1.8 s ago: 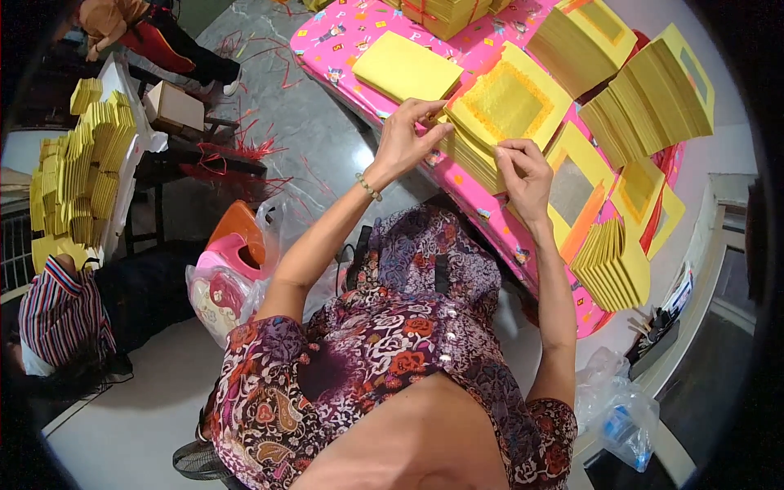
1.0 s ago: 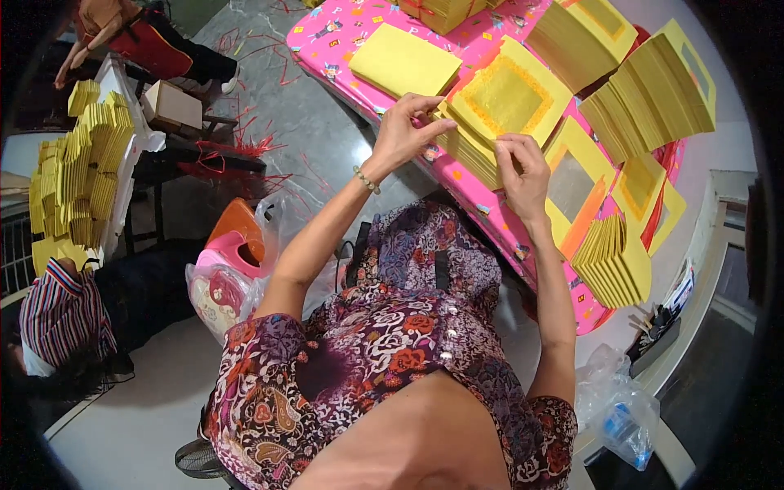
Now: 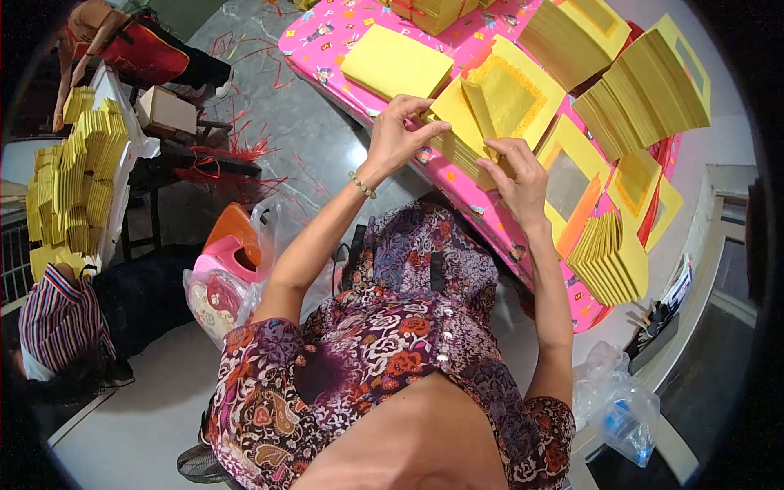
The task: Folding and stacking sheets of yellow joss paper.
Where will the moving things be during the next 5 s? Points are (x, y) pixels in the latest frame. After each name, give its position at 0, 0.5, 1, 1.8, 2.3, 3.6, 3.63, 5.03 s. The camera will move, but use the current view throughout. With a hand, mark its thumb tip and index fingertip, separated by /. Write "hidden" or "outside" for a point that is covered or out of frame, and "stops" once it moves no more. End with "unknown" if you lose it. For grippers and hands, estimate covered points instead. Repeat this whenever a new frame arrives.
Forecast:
yellow joss paper sheets with gold foil: (503, 98) (504, 98) (503, 103) (512, 91) (515, 80) (508, 74) (510, 74) (516, 76)
left hand: (447, 127)/(434, 104) (447, 126)/(433, 91) (442, 122)/(448, 102) (477, 112)/(494, 84) (518, 137)/(534, 96) (507, 139)/(514, 97) (506, 139)/(513, 97) (496, 130)/(512, 91)
right hand: (483, 162)/(490, 143) (490, 155)/(491, 142) (476, 163)/(495, 144) (522, 100)/(524, 97) (530, 65)/(533, 67) (516, 71)/(518, 56) (516, 73)/(519, 55) (494, 146)/(520, 105)

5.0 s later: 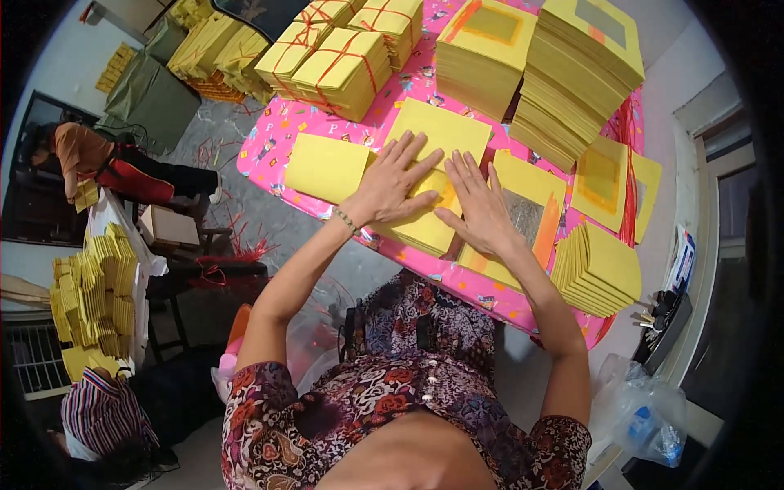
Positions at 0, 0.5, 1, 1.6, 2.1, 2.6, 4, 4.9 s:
yellow joss paper sheets with gold foil: (439, 135) (441, 134) (446, 131) (434, 141) (345, 141) (342, 162) (336, 170) (329, 168)
left hand: (435, 195)/(440, 151) (431, 192)/(434, 147) (409, 144)/(408, 117) (414, 137)/(382, 117) (308, 152)/(303, 135) (318, 167)/(309, 152) (325, 176)/(314, 160) (383, 218)/(373, 192)

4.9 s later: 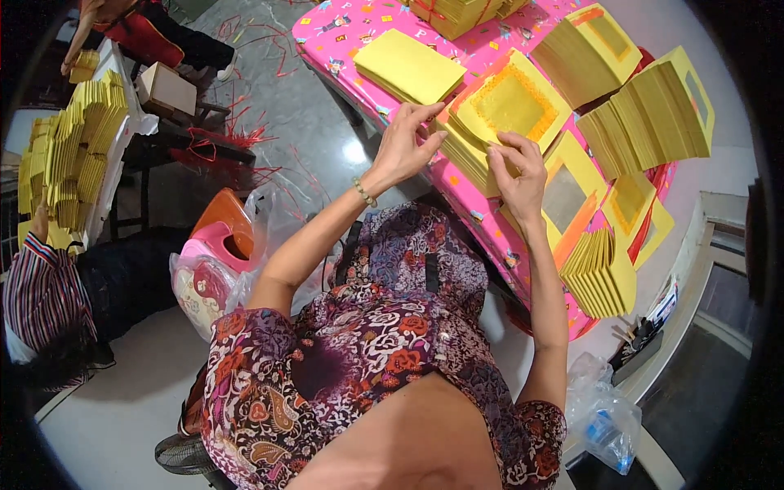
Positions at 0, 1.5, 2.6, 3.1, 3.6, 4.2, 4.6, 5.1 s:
yellow joss paper sheets with gold foil: (510, 105) (544, 88) (544, 86) (553, 79) (577, 93) (571, 93) (555, 92) (561, 92)
left hand: (444, 138)/(441, 109) (518, 147)/(538, 108) (519, 147)/(530, 107) (514, 143)/(526, 112) (504, 137)/(521, 110) (502, 137)/(520, 110) unknown
right hand: (492, 153)/(492, 145) (540, 90)/(544, 87) (521, 80)/(530, 73) (528, 95)/(541, 79) (530, 141)/(550, 124) (530, 130)/(531, 147) stops

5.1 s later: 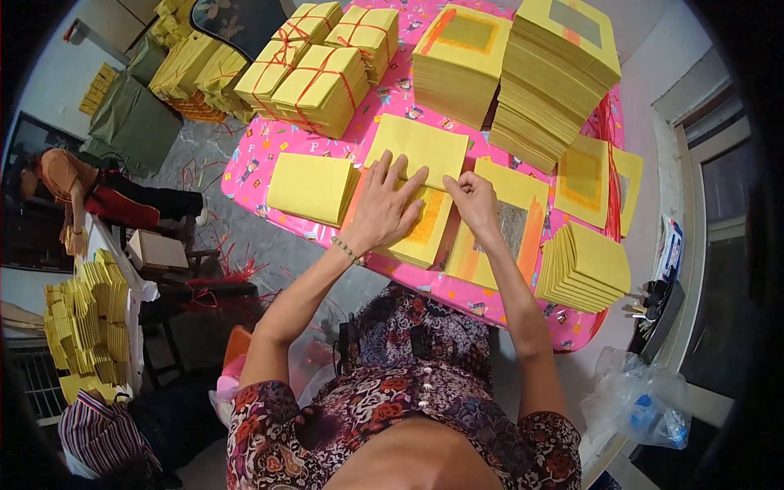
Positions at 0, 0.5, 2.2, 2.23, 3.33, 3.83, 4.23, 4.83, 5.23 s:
yellow joss paper sheets with gold foil: (418, 151) (419, 148) (417, 148) (417, 148) (407, 137) (314, 169) (325, 180) stops
left hand: (419, 201)/(424, 168) (423, 200)/(427, 167) (405, 207)/(395, 163) (405, 206)/(395, 162) (379, 139)/(360, 112) (287, 175)/(279, 159) (299, 180)/(289, 169) stops
right hand: (445, 179)/(457, 195) (448, 178)/(460, 192) (435, 218)/(439, 176) (436, 218)/(439, 176) (445, 155)/(452, 128) (351, 148)/(353, 135) (352, 165)/(356, 151) (363, 162)/(363, 154) (360, 161)/(359, 148)

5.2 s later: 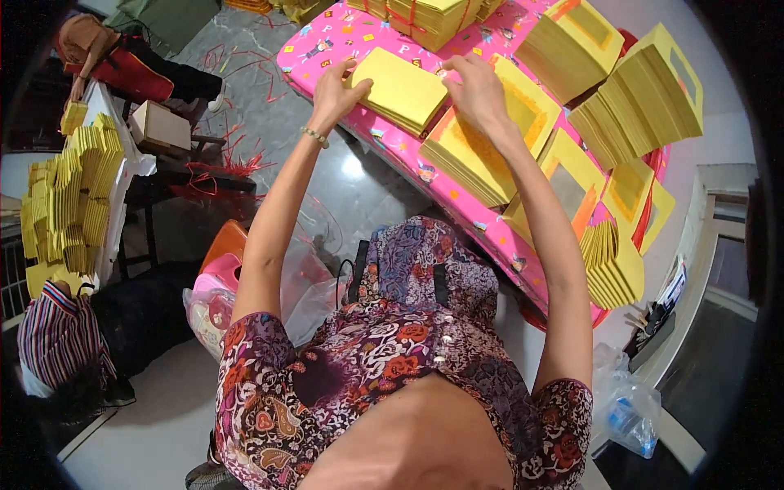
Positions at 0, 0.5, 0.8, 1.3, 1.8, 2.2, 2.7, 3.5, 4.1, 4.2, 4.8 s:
yellow joss paper sheets with gold foil: (502, 120) (502, 120) (501, 119) (501, 114) (502, 114) (502, 114) (501, 113) (502, 114) (503, 114) (504, 114) (522, 116)
left hand: (371, 83)/(355, 67) (404, 108)/(396, 87) (432, 151)/(428, 126) (440, 146)/(433, 125) (448, 146)/(435, 124) (447, 146)/(435, 125) (446, 144)/(434, 125) (449, 143)/(436, 124) (450, 146)/(435, 122) (450, 147)/(435, 122) (454, 136)/(462, 128)
right hand: (449, 80)/(451, 68) (479, 179)/(490, 152) (484, 171)/(488, 155) (490, 163)/(489, 156) (491, 161)/(489, 158) (492, 161)/(489, 160) (492, 160)/(489, 160) (492, 161)/(489, 158) (490, 162)/(487, 156) (490, 162)/(487, 156) (489, 168)/(495, 152)

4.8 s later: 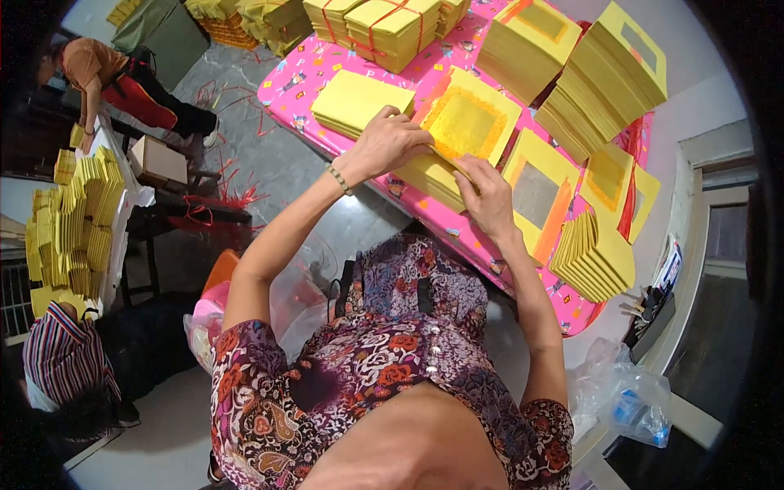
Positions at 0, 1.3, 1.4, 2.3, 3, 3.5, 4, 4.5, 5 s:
yellow joss paper sheets with gold foil: (469, 120) (469, 104) (468, 104) (472, 100) (473, 105) (473, 103) stops
left hand: (420, 151)/(426, 144) (471, 150)/(482, 115) (470, 151)/(480, 115) (465, 155)/(474, 121) (461, 155)/(473, 121) (468, 156)/(473, 121) (456, 147)/(457, 108) (458, 151)/(464, 112) (448, 125)/(454, 93)
right hand: (455, 177)/(460, 161) (478, 89)/(479, 88) (477, 90)/(480, 88) (475, 136)/(483, 115) (491, 141)/(497, 157) (469, 157)/(488, 116) (462, 167)/(476, 123) unknown

